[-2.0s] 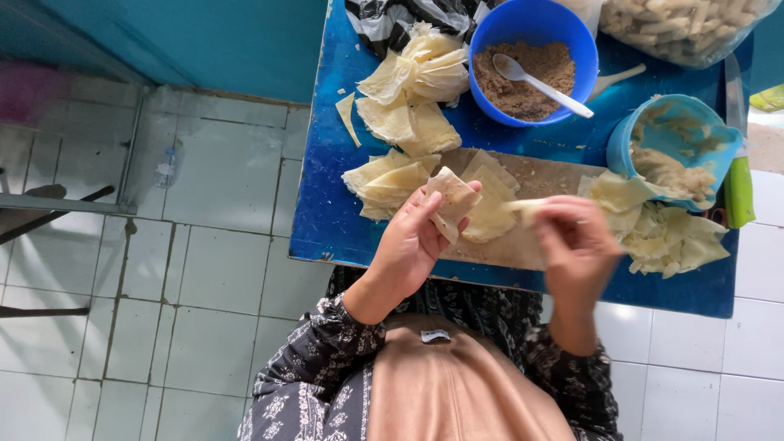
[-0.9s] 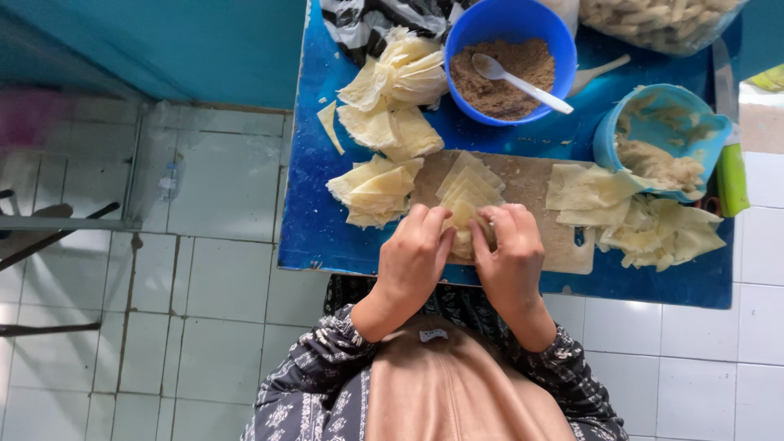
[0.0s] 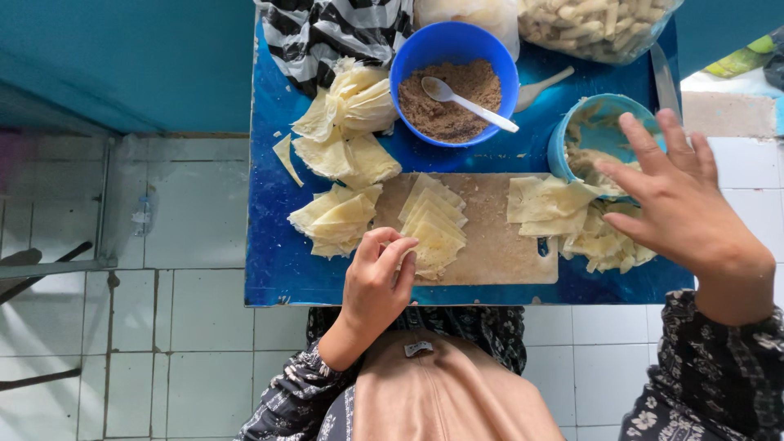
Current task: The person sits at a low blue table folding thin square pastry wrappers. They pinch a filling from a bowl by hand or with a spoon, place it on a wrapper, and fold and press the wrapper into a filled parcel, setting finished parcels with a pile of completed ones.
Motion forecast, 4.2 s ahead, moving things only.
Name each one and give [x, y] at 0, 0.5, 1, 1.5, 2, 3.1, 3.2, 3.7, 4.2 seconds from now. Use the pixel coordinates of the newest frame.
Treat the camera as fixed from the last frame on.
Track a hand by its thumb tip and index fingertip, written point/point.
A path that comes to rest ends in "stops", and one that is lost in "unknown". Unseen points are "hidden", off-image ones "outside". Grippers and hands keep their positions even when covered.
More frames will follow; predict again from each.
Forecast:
left hand: [412, 256]/[413, 241] [412, 255]/[412, 241] [419, 254]/[420, 242] [428, 265]/[433, 240] [430, 268]/[435, 240] [426, 265]/[433, 241] [424, 264]/[431, 241] [419, 257]/[423, 238] [404, 232]/[403, 225]
right hand: [608, 219]/[604, 162] [621, 202]/[615, 191] [567, 227]/[522, 200] [492, 232]/[441, 207] [490, 236]/[441, 223] [470, 179]/[443, 157] [496, 191]/[465, 159] [618, 247]/[609, 195] [464, 250]/[456, 225]

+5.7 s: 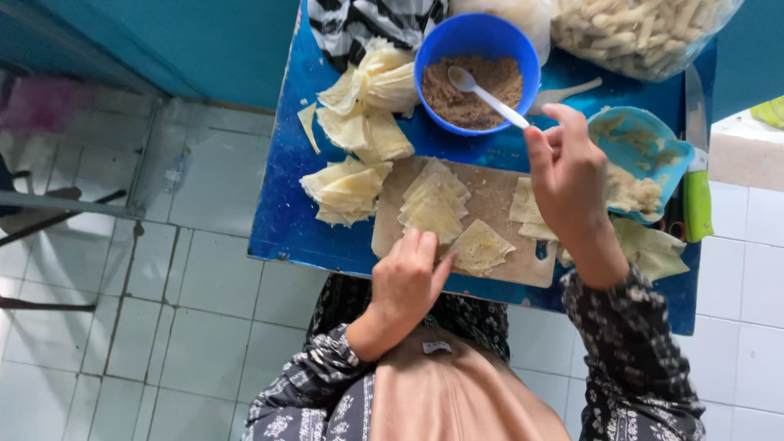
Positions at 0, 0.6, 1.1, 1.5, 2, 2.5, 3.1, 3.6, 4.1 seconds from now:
white plastic spoon: [488, 97] [470, 76] [520, 97] [531, 258] [504, 273] [493, 75] [489, 92] stops
left hand: [453, 252]/[433, 249] [454, 248]/[450, 242] [452, 257]/[449, 249] [462, 260]/[466, 244] [461, 256]/[462, 235] [472, 258]/[471, 248] [474, 264]/[469, 257] [473, 261]/[472, 244] [474, 274]/[474, 254]
right hand: [531, 133]/[550, 115] [485, 65]/[475, 70] [581, 100]/[559, 100] [591, 271]/[569, 258] [535, 318]/[529, 299] [528, 82]/[531, 57] [504, 249]/[512, 249] [490, 253]/[498, 233] [508, 278]/[490, 257]

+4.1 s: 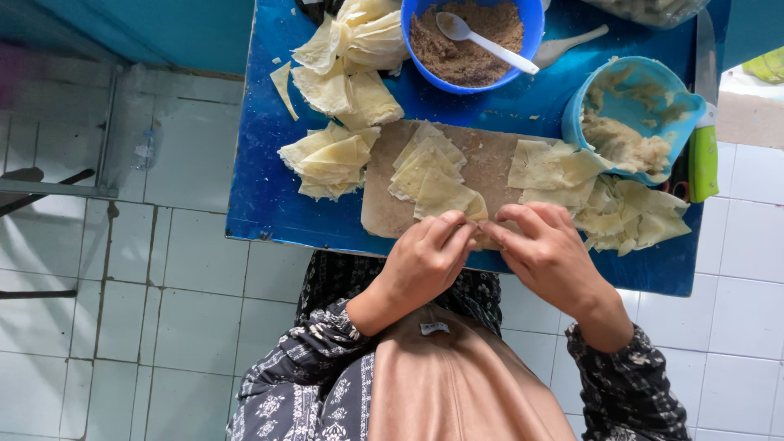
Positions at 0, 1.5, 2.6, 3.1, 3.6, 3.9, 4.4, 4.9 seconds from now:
thin pastry wrapper: [478, 230] [490, 220] [491, 208] outside hidden hidden hidden hidden
thin pastry wrapper: [448, 198] [448, 198] [448, 198] [448, 198] [448, 198] [448, 198] [474, 217] [488, 221]
left hand: [469, 245]/[469, 224] [477, 230]/[478, 222] [464, 215]/[489, 176] [405, 184]/[403, 156] [415, 189]/[409, 186] [417, 189]/[411, 185] [427, 202]/[418, 197] [465, 239]/[442, 231]
right hand: [504, 248]/[485, 227] [494, 228]/[501, 224] [497, 223]/[501, 204] outside [523, 190]/[515, 174] [492, 231]/[478, 209] [505, 244]/[493, 224] [529, 172]/[529, 154]

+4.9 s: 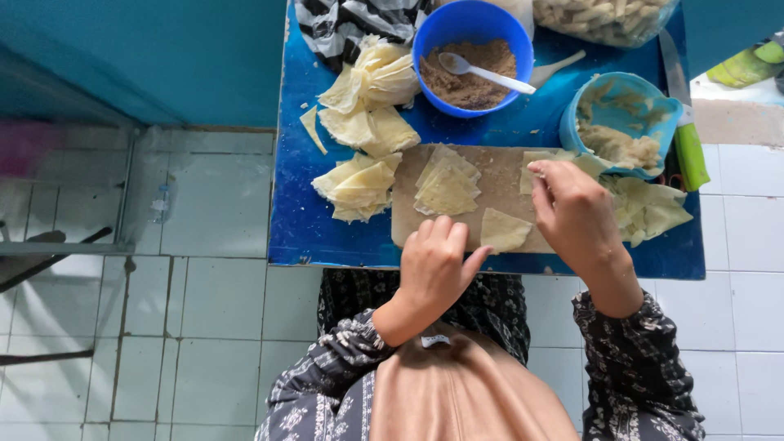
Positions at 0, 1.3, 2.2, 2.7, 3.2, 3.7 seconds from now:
white plastic spoon: [485, 72] [513, 74] [521, 250] [509, 256] [520, 252] [515, 64]
thin pastry wrapper: [503, 230] [480, 236] [473, 234] [475, 236] [476, 236] [484, 236]
left hand: [484, 250]/[461, 244] [466, 228]/[466, 213] [451, 230]/[445, 204] [452, 233]/[448, 209] [459, 244]/[455, 210] [468, 243]/[468, 216]
right hand: [536, 180]/[534, 165] [553, 64]/[536, 65] [567, 265]/[551, 251] [550, 285]/[541, 269] [570, 275]/[556, 259] [557, 85]/[552, 59]

